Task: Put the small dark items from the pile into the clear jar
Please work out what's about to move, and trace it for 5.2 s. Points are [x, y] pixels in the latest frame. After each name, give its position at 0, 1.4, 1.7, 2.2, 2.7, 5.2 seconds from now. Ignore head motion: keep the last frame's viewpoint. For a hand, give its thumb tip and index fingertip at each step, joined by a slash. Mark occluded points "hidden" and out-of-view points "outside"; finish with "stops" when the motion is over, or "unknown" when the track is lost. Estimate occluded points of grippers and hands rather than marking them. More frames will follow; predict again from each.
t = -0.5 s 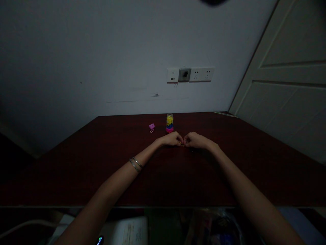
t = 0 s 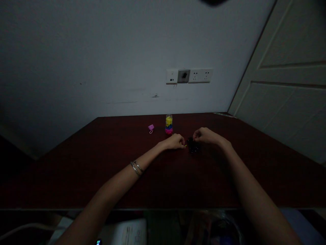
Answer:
left hand: [185, 148]/[184, 147] [169, 115]/[172, 115] [169, 114]/[171, 115] [171, 116]/[172, 117] [170, 113]/[170, 113] [172, 126]/[171, 124]
right hand: [196, 140]/[194, 141] [185, 135]/[181, 134] [176, 136]/[172, 135] [175, 141]/[170, 137] [178, 143]/[173, 140] unknown

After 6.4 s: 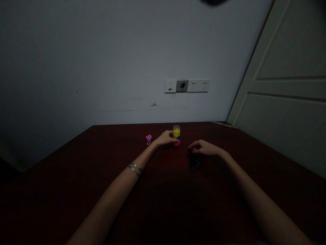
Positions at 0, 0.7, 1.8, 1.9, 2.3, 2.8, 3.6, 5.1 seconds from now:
left hand: [178, 141]/[178, 137] [182, 143]/[182, 138] [173, 129]/[173, 130] [176, 123]/[176, 124] [180, 125]/[180, 126] [182, 133]/[181, 125] [183, 137]/[183, 134] [181, 141]/[183, 133]
right hand: [195, 152]/[188, 149] [195, 152]/[189, 151] [201, 147]/[196, 148] [201, 147]/[196, 148] [200, 148]/[196, 148] [205, 136]/[201, 134] [197, 131]/[194, 130] [192, 129]/[190, 129]

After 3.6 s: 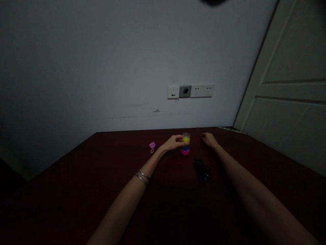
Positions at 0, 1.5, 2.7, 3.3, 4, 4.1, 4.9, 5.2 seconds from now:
bunch of black rubber bands: hidden hidden hidden [198, 162] [187, 130] [186, 131] [186, 135] hidden
left hand: [188, 145]/[188, 141] [186, 149]/[188, 139] [197, 167]/[200, 167] [195, 163]/[198, 163] [185, 130]/[188, 129] [184, 131]/[187, 130] [186, 133]/[188, 133] [184, 134]/[183, 132]
right hand: [202, 137]/[199, 136] [197, 136]/[195, 136] [203, 149]/[201, 149] [203, 149]/[201, 149] [202, 149]/[200, 149] [202, 149]/[200, 149] [202, 149]/[200, 149] [199, 155]/[195, 151]

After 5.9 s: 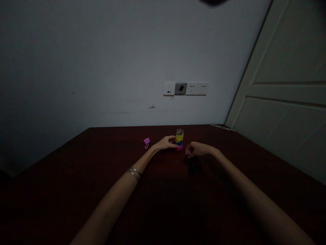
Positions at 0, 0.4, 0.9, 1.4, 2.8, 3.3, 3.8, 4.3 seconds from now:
bunch of black rubber bands: [189, 157] [189, 155] [187, 129] [179, 130] hidden hidden hidden hidden
bunch of black rubber bands: hidden hidden hidden hidden hidden hidden [187, 161] [185, 145]
left hand: [180, 147]/[181, 140] [181, 148]/[181, 143] [181, 148]/[180, 143] [181, 148]/[181, 143] [180, 150]/[180, 143] [176, 160]/[175, 157] [184, 161]/[185, 162] [183, 146]/[184, 146]
right hand: [190, 158]/[187, 156] [190, 156]/[188, 156] [185, 127]/[185, 127] [179, 128]/[178, 128] [187, 146]/[183, 144] [188, 149]/[185, 149] [187, 148]/[185, 146] [187, 147]/[187, 145]

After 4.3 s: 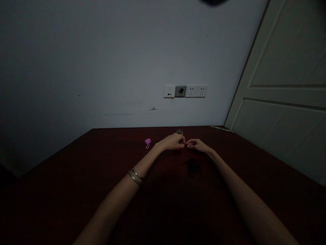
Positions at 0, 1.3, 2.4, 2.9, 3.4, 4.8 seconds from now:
clear jar with colorful bands: [179, 133] [179, 133] [179, 140] stops
left hand: [182, 146]/[183, 146] [177, 127]/[178, 129] [181, 146]/[181, 142] [181, 146]/[181, 142] [181, 145]/[182, 142] [190, 168]/[191, 164]
right hand: [187, 147]/[187, 145] [186, 129]/[187, 128] [180, 125]/[180, 132] [180, 124]/[180, 132] [189, 135]/[186, 133] [193, 154]/[190, 154]

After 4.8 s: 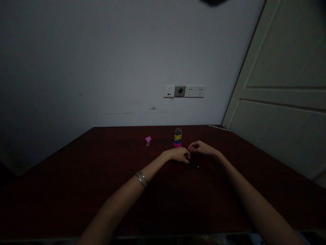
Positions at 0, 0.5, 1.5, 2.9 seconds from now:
bunch of black rubber bands: [191, 160] [188, 152] [179, 129] hidden
left hand: [188, 164]/[189, 161] [186, 151]/[187, 151] [179, 129]/[180, 128] [186, 162]/[186, 155]
right hand: [192, 152]/[189, 151] [192, 151]/[190, 151] [190, 151]/[189, 151] [191, 159]/[188, 155]

